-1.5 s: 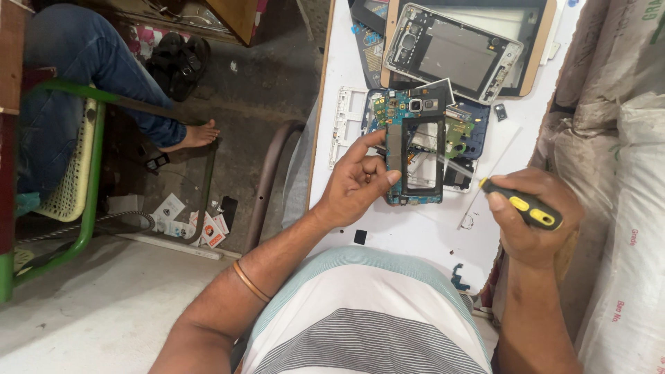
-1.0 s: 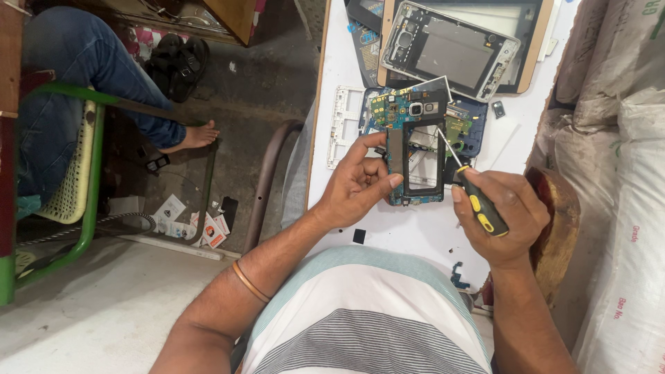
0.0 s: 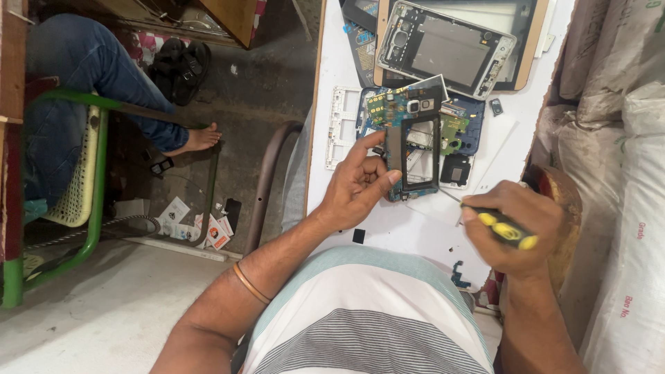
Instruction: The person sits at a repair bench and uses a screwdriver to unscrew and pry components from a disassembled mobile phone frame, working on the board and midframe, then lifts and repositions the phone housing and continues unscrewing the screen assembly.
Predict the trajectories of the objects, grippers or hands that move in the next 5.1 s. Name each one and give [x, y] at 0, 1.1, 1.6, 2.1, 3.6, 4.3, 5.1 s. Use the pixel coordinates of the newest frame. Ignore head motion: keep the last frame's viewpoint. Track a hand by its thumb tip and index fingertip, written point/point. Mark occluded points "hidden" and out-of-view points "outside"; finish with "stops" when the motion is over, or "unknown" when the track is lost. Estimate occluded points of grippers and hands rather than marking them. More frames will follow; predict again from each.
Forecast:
black and yellow screwdriver: [486, 219] [528, 180] [515, 173] [460, 184] [459, 178] stops
phone midframe with blue circuit board: [414, 148] [304, 39] [365, 109] [402, 135] stops
left hand: [393, 176]/[385, 132] [302, 81]/[275, 57] [354, 143]/[341, 110] [379, 162]/[377, 128] stops
right hand: [472, 209]/[481, 209] [517, 179]/[524, 169] [496, 178]/[508, 165] [430, 193]/[451, 170] stops

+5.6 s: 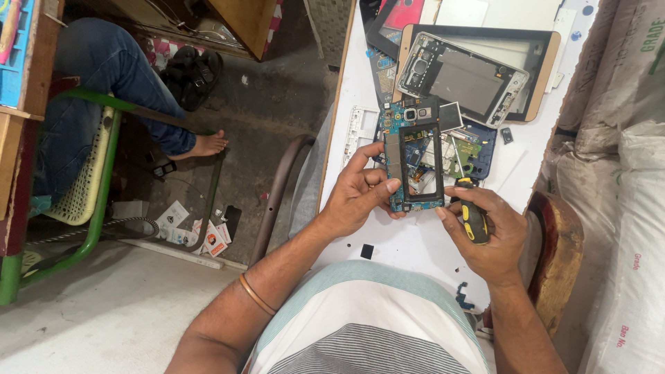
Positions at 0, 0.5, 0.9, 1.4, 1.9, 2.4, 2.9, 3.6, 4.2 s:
black and yellow screwdriver: [470, 203] [472, 203] [469, 199] [467, 200] [455, 197] [553, 76] [541, 76] [520, 84] [574, 78]
phone midframe with blue circuit board: [415, 157] [403, 147] stops
silver phone screen housing: [462, 79] [462, 79] [462, 79] [462, 79] [462, 79] [462, 79] [461, 80] [453, 80] [494, 63]
left hand: [392, 183]/[391, 145] [385, 174]/[378, 139] [385, 175]/[378, 138] [383, 174]/[376, 137] [384, 173]/[377, 137] [388, 178]/[384, 141] stops
right hand: [441, 212]/[459, 190] [437, 216]/[461, 190] [432, 228]/[460, 187] [447, 204]/[456, 190] [445, 200]/[460, 180] [520, 83]/[537, 60] [484, 101]/[521, 74] [467, 117]/[503, 50] [517, 94]/[538, 81]

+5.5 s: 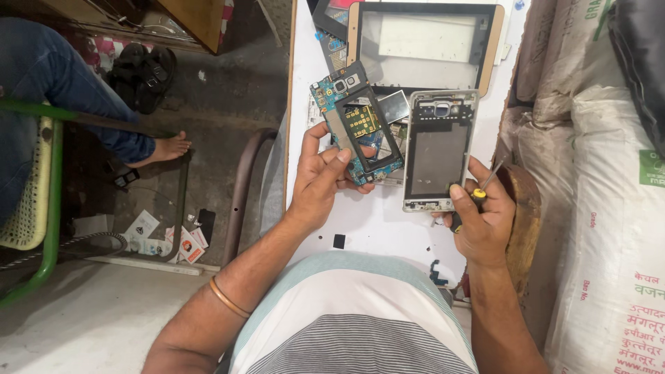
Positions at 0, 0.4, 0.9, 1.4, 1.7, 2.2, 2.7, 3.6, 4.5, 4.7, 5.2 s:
black and yellow screwdriver: [478, 195] [482, 195] [480, 192] [481, 193] [479, 193] [479, 194] [477, 193] [486, 190] [454, 215] [484, 206] [479, 206]
phone midframe with blue circuit board: [356, 125] [355, 126] [360, 128] [372, 137] [378, 142] [378, 142] [376, 142] [384, 130] [370, 109] stops
silver phone screen housing: [439, 151] [435, 152] [435, 148] [437, 145] [440, 143] [441, 144] [439, 144] [454, 137] [363, 193] [348, 178] [316, 156]
left hand: [343, 152]/[336, 124] [341, 153]/[335, 125] [342, 155]/[338, 127] [347, 162]/[348, 130] [352, 167]/[355, 133] [352, 167]/[356, 134] [351, 166]/[355, 134] [376, 187]/[353, 119] [329, 202]/[391, 153] [305, 179]/[370, 137] [258, 156]/[340, 109]
right hand: [456, 191]/[464, 159] [456, 187]/[465, 158] [454, 188]/[465, 152] [455, 189]/[470, 153] [452, 187]/[471, 151] [452, 187]/[471, 151] [450, 188]/[470, 151] [458, 183]/[482, 147] [438, 218]/[436, 184] [509, 196]/[475, 179] [503, 205]/[486, 180]

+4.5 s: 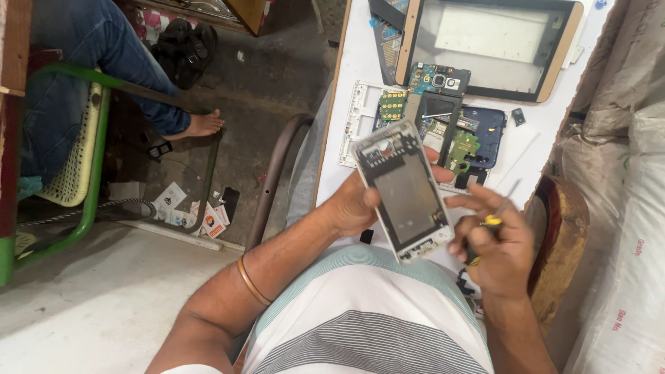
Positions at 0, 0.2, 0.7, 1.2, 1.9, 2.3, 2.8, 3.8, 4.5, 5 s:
black and yellow screwdriver: [492, 224] [525, 219] [519, 219] [478, 227] [518, 237] [503, 217] [485, 199] [476, 205] [465, 204] [444, 234]
silver phone screen housing: [403, 191] [388, 174] [360, 149] [354, 154] [388, 174] [398, 178] [400, 186] [399, 183] [396, 181] [363, 133]
left hand: [369, 197]/[434, 154] [348, 171]/[414, 134] [303, 143]/[388, 103] [289, 129]/[387, 109] [340, 144]/[424, 151] [352, 155]/[432, 157] [358, 162]/[434, 164] [354, 170]/[432, 166] [353, 171]/[426, 163] [314, 126]/[394, 106]
right hand: [474, 226]/[475, 191] [555, 212]/[520, 190] [547, 221]/[531, 192] [471, 235]/[473, 209] [513, 255]/[515, 210] [472, 220]/[517, 200] [460, 191]/[484, 175] [456, 196]/[479, 188] [449, 195]/[469, 185] [430, 227]/[441, 217]

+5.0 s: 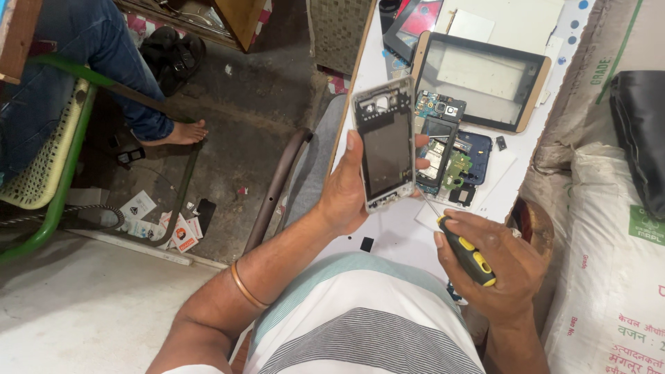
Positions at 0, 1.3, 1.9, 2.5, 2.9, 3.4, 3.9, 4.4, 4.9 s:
black and yellow screwdriver: [455, 237] [455, 254] [435, 259] [436, 255] [445, 241] [482, 203] [502, 204] [476, 204] [471, 205]
silver phone screen housing: [386, 145] [400, 162] [405, 167] [408, 169] [415, 176] [429, 196] [430, 195] [427, 193] [423, 191]
left hand: [348, 136]/[410, 125] [357, 128]/[424, 139] [363, 133]/[431, 149] [368, 136]/[433, 151] [378, 141]/[442, 163] [394, 158]/[453, 187] [395, 166]/[456, 185] [391, 165]/[447, 185] [388, 162]/[444, 183]
right hand: [441, 232]/[454, 222] [438, 259]/[448, 243] [418, 261]/[424, 246] [421, 261]/[427, 241] [427, 246]/[437, 229] [460, 203]/[481, 191] [476, 193]/[500, 190] [452, 200]/[478, 189] [450, 201]/[474, 192]

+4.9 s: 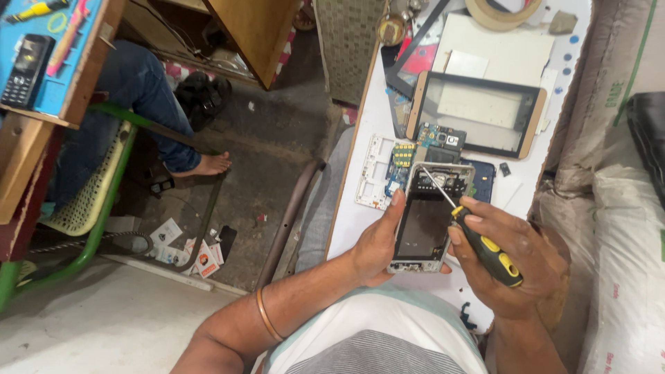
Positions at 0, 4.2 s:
black and yellow screwdriver: [474, 233] [500, 228]
silver phone screen housing: [430, 218] [445, 190]
left hand: [394, 191]/[451, 211] [249, 298]/[144, 318]
right hand: [454, 228]/[475, 220] [484, 228]/[492, 214]

